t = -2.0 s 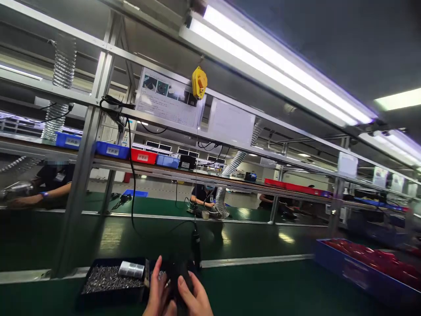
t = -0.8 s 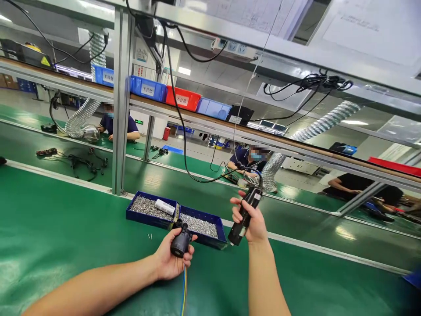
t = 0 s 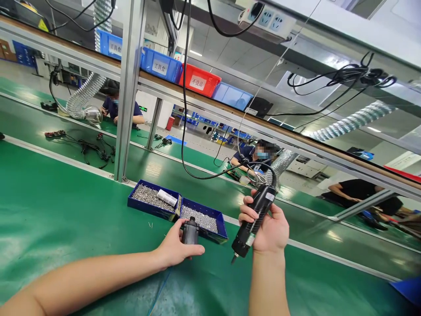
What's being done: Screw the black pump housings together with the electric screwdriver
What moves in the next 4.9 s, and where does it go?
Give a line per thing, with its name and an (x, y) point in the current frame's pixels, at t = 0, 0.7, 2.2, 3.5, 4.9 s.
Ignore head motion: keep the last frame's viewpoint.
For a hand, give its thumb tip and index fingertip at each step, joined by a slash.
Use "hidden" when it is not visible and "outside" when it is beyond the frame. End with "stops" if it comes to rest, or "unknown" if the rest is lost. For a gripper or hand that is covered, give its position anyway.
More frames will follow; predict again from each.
black electric screwdriver: (254, 220) (246, 228) (236, 226) (223, 217) (239, 218)
black pump body with wires: (190, 235) (183, 243) (183, 244) (184, 237) (186, 245)
black pump cover with nozzles: (191, 224) (187, 241) (187, 245) (186, 236) (189, 233)
left hand: (205, 251)/(191, 224) (188, 260)/(193, 233) (189, 256)/(192, 235) (192, 256)/(189, 231) (185, 242)/(190, 228)
right hand: (267, 204)/(255, 192) (244, 218)/(246, 211) (232, 223)/(237, 220) (219, 212)/(223, 208) (242, 208)/(247, 206)

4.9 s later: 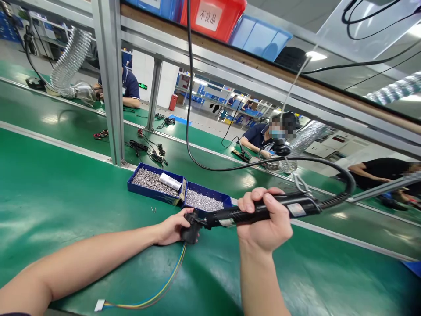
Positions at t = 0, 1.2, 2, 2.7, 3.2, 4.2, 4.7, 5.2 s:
black electric screwdriver: (262, 212) (238, 209) (238, 212) (231, 210) (229, 211) (230, 204) (231, 205) (273, 209)
black pump body with wires: (191, 232) (187, 229) (188, 230) (189, 234) (189, 234) (188, 230) (188, 229) (187, 223)
black pump cover with nozzles: (194, 219) (191, 227) (191, 228) (192, 234) (192, 233) (191, 229) (191, 228) (193, 223)
left hand: (189, 230)/(195, 214) (192, 243)/(199, 218) (192, 243)/(200, 217) (192, 245)/(200, 221) (192, 245)/(200, 222) (195, 243)/(195, 222) (196, 242)/(196, 220) (199, 239)/(191, 216)
right hand: (265, 197)/(270, 194) (230, 200)/(234, 195) (230, 200)/(237, 195) (223, 199)/(231, 196) (222, 198)/(230, 196) (226, 191)/(233, 189) (228, 192)/(235, 191) (271, 196)/(279, 195)

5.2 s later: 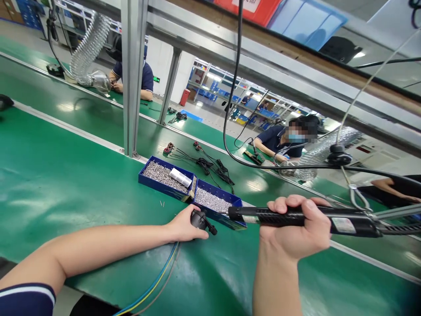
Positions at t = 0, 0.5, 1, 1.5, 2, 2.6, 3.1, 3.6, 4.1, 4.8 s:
black electric screwdriver: (304, 219) (282, 214) (274, 208) (264, 213) (256, 214) (251, 214) (251, 213) (251, 213) (237, 196) (263, 200)
black pump cover with nozzles: (203, 221) (202, 214) (199, 206) (199, 221) (198, 222) (198, 221) (199, 223) (200, 220) (204, 210) (203, 226)
left hand: (209, 238)/(201, 214) (200, 226)/(204, 212) (197, 212)/(204, 212) (206, 245)/(206, 218) (203, 243)/(207, 219) (202, 240)/(205, 218) (205, 242)/(206, 220) (207, 241)/(206, 215) (204, 227)/(206, 216) (203, 242)/(207, 219)
right hand: (303, 203)/(312, 203) (286, 200)/(295, 198) (283, 194)/(290, 194) (273, 203)/(282, 200) (259, 203)/(268, 201) (251, 203)/(259, 200) (250, 202)/(258, 198) (251, 199)/(258, 195) (232, 183)/(233, 180) (202, 218)/(198, 217)

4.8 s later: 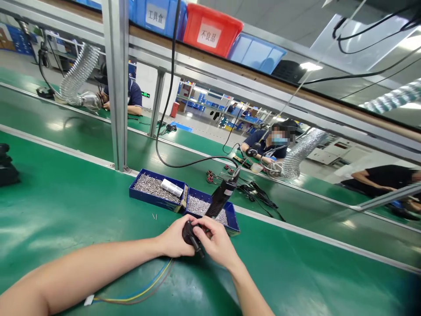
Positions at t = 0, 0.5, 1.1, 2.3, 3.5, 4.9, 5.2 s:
black pump cover with nozzles: (194, 235) (226, 230) (213, 226) (213, 234) (200, 236) stops
right hand: (192, 227)/(189, 226) (233, 216)/(227, 218) (215, 214)/(210, 216) (219, 221)/(213, 221) (206, 233)/(201, 229) (204, 232)/(199, 228) (202, 230)/(198, 225)

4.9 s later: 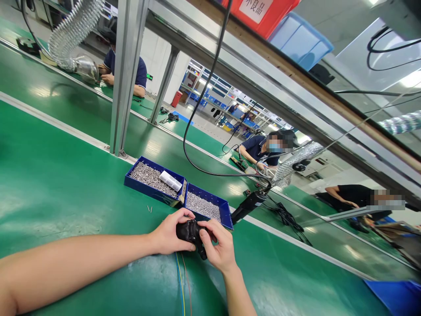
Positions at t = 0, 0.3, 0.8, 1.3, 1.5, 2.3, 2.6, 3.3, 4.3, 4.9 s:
black pump body with wires: (185, 231) (185, 229) (185, 229) (184, 228) (189, 226) (197, 224) (208, 221) (198, 216) (206, 234) (192, 262)
black pump cover with nozzles: (196, 234) (196, 233) (195, 232) (194, 231) (197, 220) (203, 210) (208, 207) (203, 204) (212, 225) (197, 253)
left hand: (195, 254)/(193, 221) (195, 251)/(193, 220) (195, 251)/(193, 220) (195, 249)/(193, 219) (195, 230)/(192, 212) (199, 246)/(193, 209) (199, 252)/(197, 207) (193, 221)/(194, 206) (204, 232)/(198, 222) (192, 269)/(192, 241)
right hand: (202, 231)/(198, 226) (201, 228)/(197, 223) (200, 228)/(196, 224) (200, 226)/(194, 218) (208, 232)/(201, 215) (196, 236)/(207, 212) (212, 234)/(212, 210) (194, 228)/(211, 205) (211, 244)/(212, 239) (214, 269)/(214, 256)

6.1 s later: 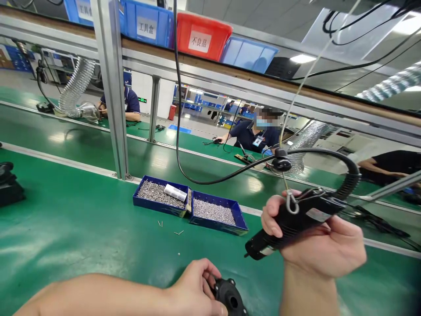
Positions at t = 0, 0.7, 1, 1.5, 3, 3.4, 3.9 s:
black electric screwdriver: (294, 223) (284, 222) (254, 229) (234, 229) (265, 231) (249, 225) (247, 225)
black pump body with wires: (226, 301) (220, 290) (208, 265) (210, 264) (208, 259) (203, 243) (202, 243)
black pump cover with nozzles: (231, 298) (226, 284) (214, 260) (215, 260) (212, 253) (208, 239) (208, 238)
left hand: outside/(216, 279) (222, 306)/(211, 265) (207, 267)/(203, 242) (211, 263)/(204, 242) (214, 267)/(219, 244) (212, 251)/(213, 235) (215, 251)/(212, 236)
right hand: (332, 208)/(294, 196) (324, 214)/(279, 195) (246, 220)/(249, 210) (221, 230)/(225, 218) (251, 225)/(255, 216) (236, 224)/(239, 215) (236, 230)/(238, 216)

